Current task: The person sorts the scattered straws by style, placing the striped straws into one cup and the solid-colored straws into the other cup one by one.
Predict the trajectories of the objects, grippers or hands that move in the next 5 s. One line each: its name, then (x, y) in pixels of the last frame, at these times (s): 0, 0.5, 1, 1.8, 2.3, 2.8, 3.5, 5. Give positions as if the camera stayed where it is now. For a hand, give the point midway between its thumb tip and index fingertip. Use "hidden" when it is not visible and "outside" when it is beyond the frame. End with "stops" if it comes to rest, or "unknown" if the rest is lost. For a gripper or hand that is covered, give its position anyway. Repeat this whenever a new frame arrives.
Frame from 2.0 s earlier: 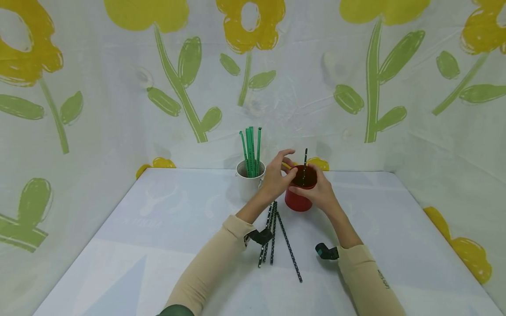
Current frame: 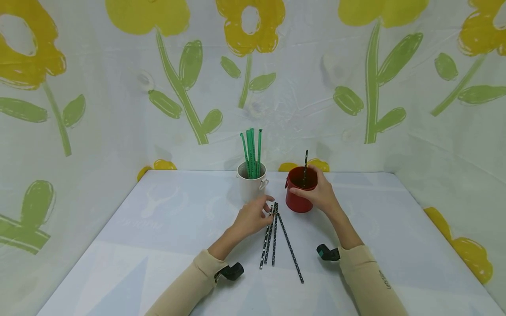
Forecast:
black patterned straw: (266, 236) (265, 236) (262, 237) (256, 235) (256, 233) (258, 225) (266, 210) (299, 158)
left hand: (272, 210) (270, 216) (268, 220) (263, 221) (264, 220) (266, 211) (269, 197) (301, 148)

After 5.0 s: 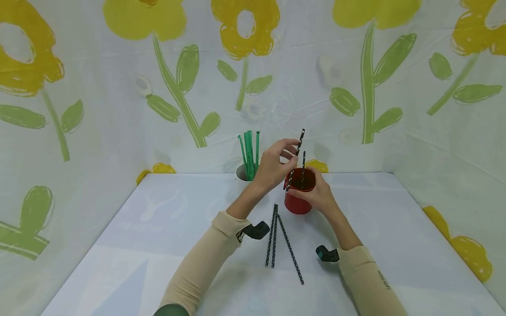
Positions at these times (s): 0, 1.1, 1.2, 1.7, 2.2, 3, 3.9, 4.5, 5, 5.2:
black patterned straw: (296, 159) (299, 166) (299, 167) stops
left hand: (297, 150) (298, 156) (299, 157) (299, 158) (291, 160) (282, 176) (275, 200) (273, 213) (273, 218) (273, 219)

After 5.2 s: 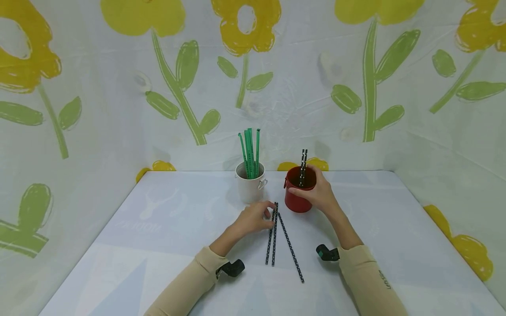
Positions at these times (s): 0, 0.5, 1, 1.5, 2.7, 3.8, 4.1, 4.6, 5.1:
black patterned straw: (270, 234) (267, 234) (265, 233) (259, 233) (257, 227) (265, 201) (265, 196) (273, 179) (286, 154)
left hand: (273, 217) (269, 218) (267, 219) (265, 220) (266, 214) (264, 192) (265, 189) (272, 171) (286, 145)

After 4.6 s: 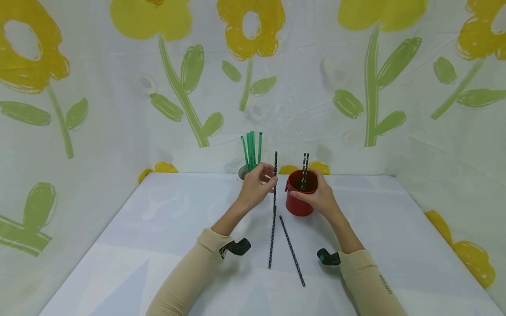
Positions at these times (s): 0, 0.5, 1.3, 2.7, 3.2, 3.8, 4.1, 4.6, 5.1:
black patterned straw: (275, 182) (288, 157) (298, 161) (306, 171) stops
left hand: (275, 174) (289, 148) (298, 154) (289, 163) (284, 182) (280, 198) (279, 201) (279, 211) (278, 219)

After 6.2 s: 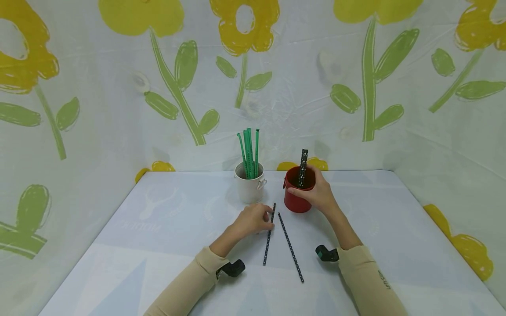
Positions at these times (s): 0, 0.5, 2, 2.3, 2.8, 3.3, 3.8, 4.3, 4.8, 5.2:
black patterned straw: (270, 234) (262, 232) (264, 213) (264, 206) (265, 201) (266, 196) (269, 186) (283, 159) (291, 154) (294, 162)
left hand: (272, 221) (270, 221) (268, 202) (266, 197) (265, 191) (265, 186) (269, 176) (282, 149) (289, 144) (293, 154)

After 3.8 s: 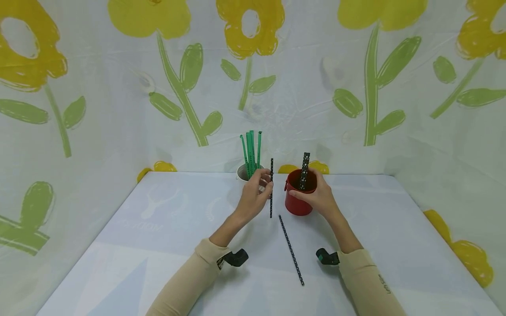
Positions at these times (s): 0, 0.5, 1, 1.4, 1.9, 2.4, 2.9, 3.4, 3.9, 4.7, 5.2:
black patterned straw: (271, 188) (286, 161) (293, 156) (296, 164) (300, 172) (302, 178) stops
left hand: (271, 178) (284, 152) (291, 147) (296, 156) (298, 161) (295, 164) (290, 170) (289, 181) (287, 193) (291, 221) (289, 230)

